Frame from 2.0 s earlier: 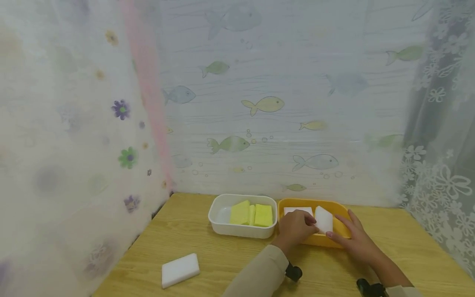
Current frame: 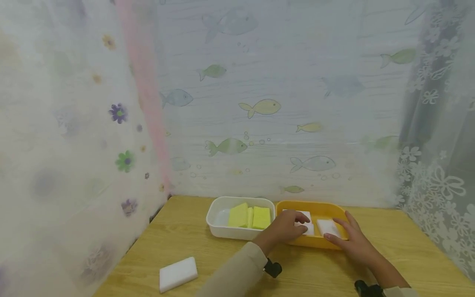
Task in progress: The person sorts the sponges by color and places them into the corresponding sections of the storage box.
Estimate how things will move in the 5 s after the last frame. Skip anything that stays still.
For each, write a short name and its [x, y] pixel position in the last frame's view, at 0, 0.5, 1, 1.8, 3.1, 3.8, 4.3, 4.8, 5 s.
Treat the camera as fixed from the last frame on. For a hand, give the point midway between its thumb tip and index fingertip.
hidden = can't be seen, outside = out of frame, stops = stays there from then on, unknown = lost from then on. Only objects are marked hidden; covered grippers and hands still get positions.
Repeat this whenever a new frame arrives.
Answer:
white rectangular sponge: [178, 274] [178, 274] [178, 274] [178, 274] [203, 275] [229, 261] [228, 255] [231, 259] [232, 259]
left hand: [307, 226] [296, 224] [270, 226] [212, 227] [202, 260] [212, 266] [212, 251] [219, 257] [219, 256]

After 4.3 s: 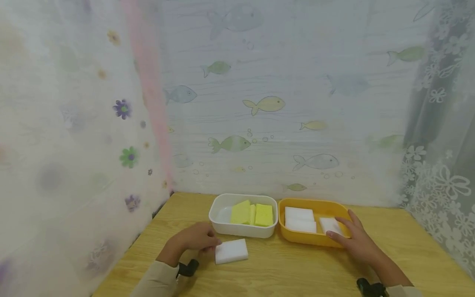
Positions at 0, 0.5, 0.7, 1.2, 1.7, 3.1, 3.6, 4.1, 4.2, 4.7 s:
white rectangular sponge: [231, 252] [234, 255] [235, 256] [238, 252] [239, 251] [248, 226] [262, 216] [277, 215] [280, 215] [295, 212]
left hand: [215, 247] [222, 253] [222, 253] [233, 241] [238, 241] [242, 223] [257, 216] [273, 215] [276, 215] [290, 213]

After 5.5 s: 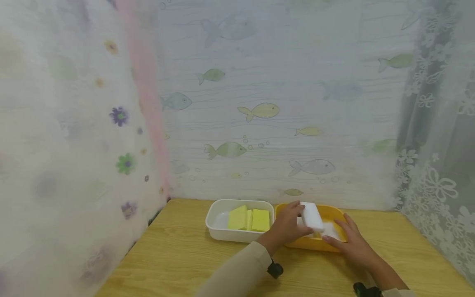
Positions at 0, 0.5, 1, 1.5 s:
white rectangular sponge: [312, 217] [321, 219] [325, 221] [327, 228]
left hand: [308, 219] [317, 220] [319, 222] [320, 225]

